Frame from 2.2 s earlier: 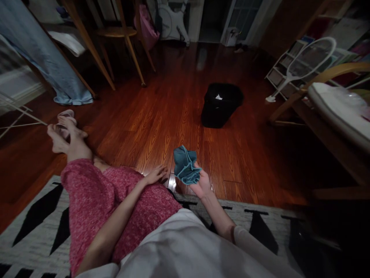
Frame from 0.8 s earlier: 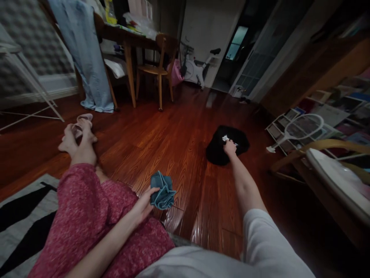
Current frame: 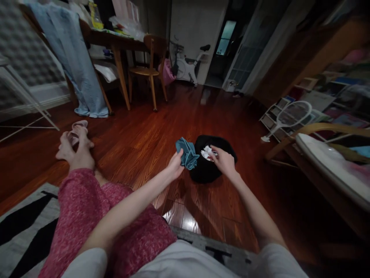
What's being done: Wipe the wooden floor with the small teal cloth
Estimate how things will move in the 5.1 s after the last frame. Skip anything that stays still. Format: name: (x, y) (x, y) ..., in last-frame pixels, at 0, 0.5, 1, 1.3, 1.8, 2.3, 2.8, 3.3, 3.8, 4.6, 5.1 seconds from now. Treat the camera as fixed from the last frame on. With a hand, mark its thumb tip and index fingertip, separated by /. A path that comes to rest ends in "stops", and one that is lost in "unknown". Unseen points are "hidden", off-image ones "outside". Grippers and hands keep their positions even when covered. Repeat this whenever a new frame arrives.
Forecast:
small teal cloth: (187, 154) (204, 143) (202, 141) (204, 142) (171, 172) (173, 176) (176, 180) (177, 189) (175, 186) (235, 102) (234, 99)
black trash bin: (210, 160) (211, 162) (211, 162) (211, 162) (211, 159) (212, 146) (213, 143) stops
left hand: (184, 148)/(187, 148) (202, 138)/(204, 137) (201, 142)/(205, 141) (204, 138)/(207, 138) (170, 167)/(172, 168) unknown
right hand: (210, 154)/(210, 147) (211, 140)/(212, 131) (214, 141)/(213, 137) (219, 143)/(217, 137) (206, 163)/(207, 154) (209, 146)/(211, 143) (185, 174)/(182, 175) (184, 182)/(185, 185) (172, 191)/(176, 184) (237, 95)/(239, 96) (247, 88)/(248, 89)

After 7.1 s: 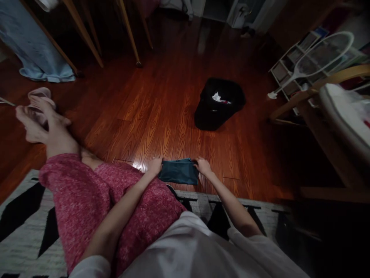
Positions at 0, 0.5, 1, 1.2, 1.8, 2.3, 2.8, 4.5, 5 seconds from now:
small teal cloth: (179, 171) (180, 172) (179, 171) (180, 172) (180, 172) (180, 172) (183, 171) (187, 172) (188, 171)
left hand: (162, 165)/(164, 161) (165, 168)/(167, 164) (160, 163)/(164, 163) (160, 164)/(164, 164) (160, 165)/(163, 161) (164, 168)/(165, 161) (170, 162)/(169, 161) (179, 185)/(183, 177) (182, 179)/(186, 171)
right hand: (195, 165)/(192, 161) (202, 163)/(203, 156) (202, 160)/(205, 151) (204, 158)/(204, 151) (209, 149)/(206, 141) (214, 155)/(213, 152) (204, 162)/(205, 153) (226, 93)/(222, 94) (215, 107)/(210, 106)

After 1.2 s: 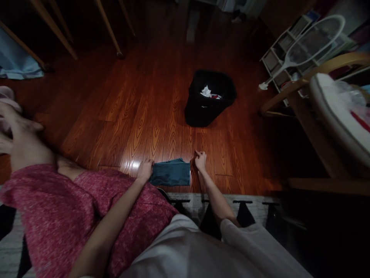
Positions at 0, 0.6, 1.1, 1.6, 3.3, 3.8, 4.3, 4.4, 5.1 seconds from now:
small teal cloth: (171, 173) (171, 173) (171, 173) (174, 171) (179, 173) (179, 172) (178, 173) (174, 173) (159, 173)
left hand: (150, 166)/(154, 166) (150, 167)/(153, 162) (155, 170)/(155, 162) (160, 164)/(160, 163) (171, 186)/(175, 178) (173, 180)/(177, 172) unknown
right hand: (196, 156)/(195, 149) (198, 151)/(195, 142) (205, 153)/(204, 150) (196, 160)/(197, 151) (214, 87)/(210, 88) (203, 103)/(198, 102) (180, 172)/(173, 165) (179, 171)/(174, 165) (166, 158)/(167, 159)

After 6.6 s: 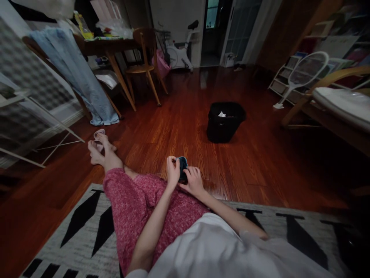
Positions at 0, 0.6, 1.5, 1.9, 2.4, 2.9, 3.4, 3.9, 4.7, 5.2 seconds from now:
small teal cloth: (183, 170) (185, 169) (198, 171) (198, 153) (199, 179) (199, 172) (199, 174) (201, 178) (220, 173) (208, 169)
left hand: (176, 159)/(176, 160) (180, 162)/(179, 164) (190, 159)/(186, 159) (189, 154)/(189, 155) (190, 182)/(189, 180) (190, 179)/(192, 174) (193, 181)/(197, 181) (189, 170)/(190, 163) (183, 171)/(185, 169) (186, 181)/(187, 170)
right hand: (177, 181)/(180, 172) (198, 163)/(198, 165) (208, 157)/(208, 156) (209, 151)/(207, 151) (211, 185)/(206, 183) (203, 182)/(201, 176) (207, 186)/(204, 183) (209, 176)/(206, 174) (217, 180)/(217, 170) (201, 177)/(204, 168)

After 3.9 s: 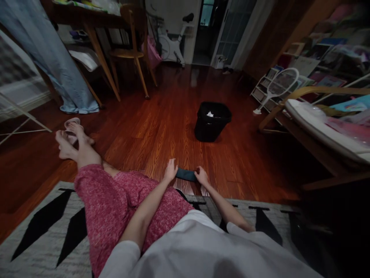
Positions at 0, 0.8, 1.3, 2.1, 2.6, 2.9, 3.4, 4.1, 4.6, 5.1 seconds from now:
small teal cloth: (186, 175) (204, 171) (193, 167) (172, 165) (228, 176) (202, 174) (219, 178) (191, 170) (236, 177) (167, 167)
left hand: (175, 167)/(176, 160) (169, 168)/(172, 166) (171, 178)/(173, 167) (166, 178)/(167, 168) (167, 178)/(167, 169) (166, 178)/(167, 169) (166, 178)/(166, 170) (166, 179)/(165, 172) (167, 179)/(168, 170) (167, 179)/(168, 168)
right hand: (194, 173)/(191, 171) (201, 177)/(202, 168) (186, 174)/(190, 165) (168, 176)/(169, 166) (219, 179)/(222, 172) (193, 180)/(198, 172) (216, 188)/(214, 179) (187, 178)/(187, 169) (225, 176)/(234, 172) (164, 178)/(163, 168)

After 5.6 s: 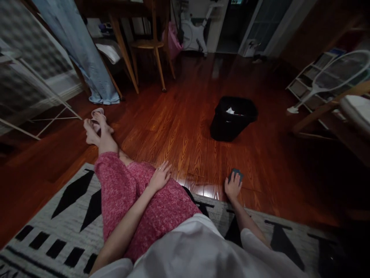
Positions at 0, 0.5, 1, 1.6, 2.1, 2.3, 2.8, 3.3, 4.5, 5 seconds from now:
small teal cloth: (236, 177) (181, 162) (232, 174) (188, 159) (190, 150) (214, 155) (195, 164) (241, 177) (202, 164) (203, 176)
left hand: (170, 174)/(172, 165) (167, 175)/(169, 166) (168, 175)/(169, 168) (168, 175)/(169, 168) (169, 176)/(170, 168) (170, 176)/(170, 168) (183, 180)/(187, 171) (182, 181)/(185, 170) stops
right hand: (227, 178)/(232, 172) (178, 172)/(178, 163) (224, 181)/(227, 173) (182, 166)/(185, 157) (186, 157)/(187, 150) (206, 159)/(209, 153) (187, 171)/(190, 162) (230, 177)/(238, 172) (195, 172)/(197, 163) (199, 186)/(199, 176)

